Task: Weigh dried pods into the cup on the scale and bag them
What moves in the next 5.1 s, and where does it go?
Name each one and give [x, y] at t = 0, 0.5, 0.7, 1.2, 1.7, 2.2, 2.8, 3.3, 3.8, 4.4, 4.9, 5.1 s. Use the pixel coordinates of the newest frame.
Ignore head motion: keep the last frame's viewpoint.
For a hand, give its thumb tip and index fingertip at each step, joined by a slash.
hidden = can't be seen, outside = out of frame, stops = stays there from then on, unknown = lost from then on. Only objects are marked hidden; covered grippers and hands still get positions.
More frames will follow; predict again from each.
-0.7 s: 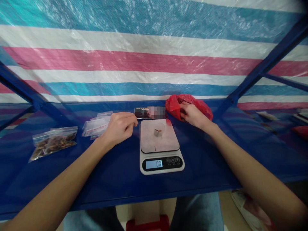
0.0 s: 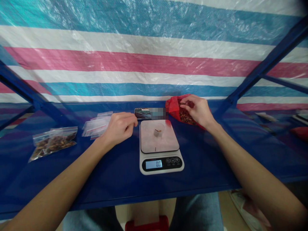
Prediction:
pinch of brown dried pods: hidden [186, 102] [188, 98] [162, 125] [159, 129] stops
right hand: [182, 105]/[181, 105] [184, 102]/[185, 102] [184, 100]/[186, 98] [159, 127]/[157, 126] [182, 103]/[177, 103] [178, 114]/[173, 112] [180, 115]/[174, 113] [183, 113]/[177, 113] [182, 112]/[179, 112] [178, 114]/[174, 114] [181, 112]/[174, 113] [182, 110]/[177, 112]

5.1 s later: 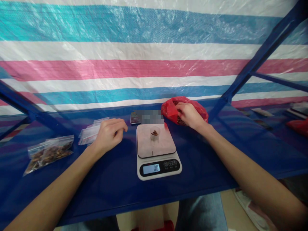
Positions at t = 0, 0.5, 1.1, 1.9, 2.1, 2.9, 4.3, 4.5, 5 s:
left hand: [121, 125]/[126, 133] [121, 126]/[126, 133] [122, 126]/[127, 134] [142, 132]/[145, 131] [147, 135]/[149, 134] [148, 129]/[149, 129] [139, 124]/[142, 123] [137, 123]/[139, 123] [137, 122]/[139, 123]
right hand: [178, 111]/[173, 114] [170, 108]/[167, 108] [152, 129]/[148, 132] [183, 138]/[181, 137] [182, 139]/[181, 140] [168, 128]/[166, 130] [178, 111]/[174, 108] [176, 114]/[171, 109] [179, 116]/[172, 117]

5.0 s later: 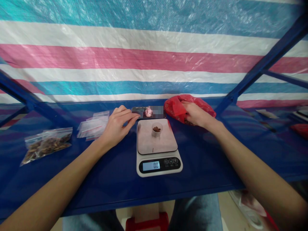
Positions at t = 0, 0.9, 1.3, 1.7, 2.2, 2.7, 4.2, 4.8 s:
pinch of brown dried pods: hidden [186, 98] [159, 125] [159, 125] [156, 128] stops
left hand: [138, 117]/[140, 118] [141, 119]/[144, 117] [141, 120]/[143, 118] [141, 120]/[142, 120] [140, 120]/[142, 120] [139, 119]/[141, 120] [134, 117]/[125, 127] [134, 118]/[125, 127]
right hand: [182, 114]/[175, 114] [182, 103]/[183, 98] [157, 129]/[154, 128] [157, 129]/[152, 127] [167, 115]/[160, 115] [193, 96]/[187, 93] [187, 113]/[181, 115] [187, 109]/[182, 109]

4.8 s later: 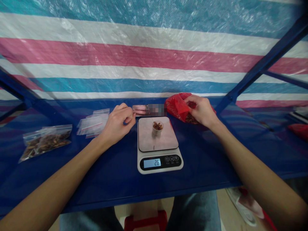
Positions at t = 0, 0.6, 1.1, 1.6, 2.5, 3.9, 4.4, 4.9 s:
left hand: [135, 115]/[126, 124] [134, 114]/[126, 123] [134, 115]/[126, 124] [134, 114]/[126, 123] [153, 129]/[157, 128] [132, 113]/[132, 119] [115, 101]/[116, 109] [87, 89]/[92, 100]
right hand: [187, 107]/[183, 107] [167, 113]/[166, 114] [156, 127]/[154, 126] [167, 122]/[158, 127] [162, 126]/[161, 127] [183, 114]/[176, 111] stops

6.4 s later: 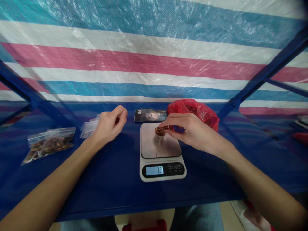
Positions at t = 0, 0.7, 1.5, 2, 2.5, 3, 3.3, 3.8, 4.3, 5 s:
right hand: [165, 131]/[158, 133] [176, 121]/[171, 123] [187, 132]/[187, 135] [182, 132]/[176, 131] [176, 131]/[177, 132] [164, 129]/[160, 131] [163, 130]/[162, 133] [161, 129]/[160, 131] [161, 125]/[159, 129] [171, 116]/[168, 122]

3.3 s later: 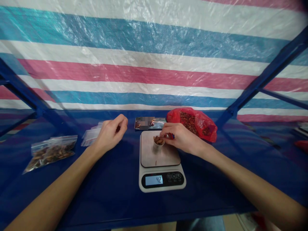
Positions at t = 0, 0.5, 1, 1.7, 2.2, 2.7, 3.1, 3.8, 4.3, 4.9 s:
left hand: [126, 121]/[125, 127] [127, 122]/[126, 128] [128, 123]/[127, 129] [130, 122]/[130, 125] [143, 130]/[148, 118] [145, 130]/[147, 119] [144, 129]/[146, 120] [126, 122]/[134, 123] [125, 125]/[129, 129] [124, 126]/[129, 131]
right hand: [162, 138]/[162, 141] [159, 138]/[159, 140] [159, 134]/[158, 137] [169, 125]/[166, 131] [192, 104]/[187, 111] [196, 118]/[192, 121] [191, 122]/[186, 121] [189, 125]/[183, 125] [189, 119]/[187, 117] [157, 139]/[154, 137]

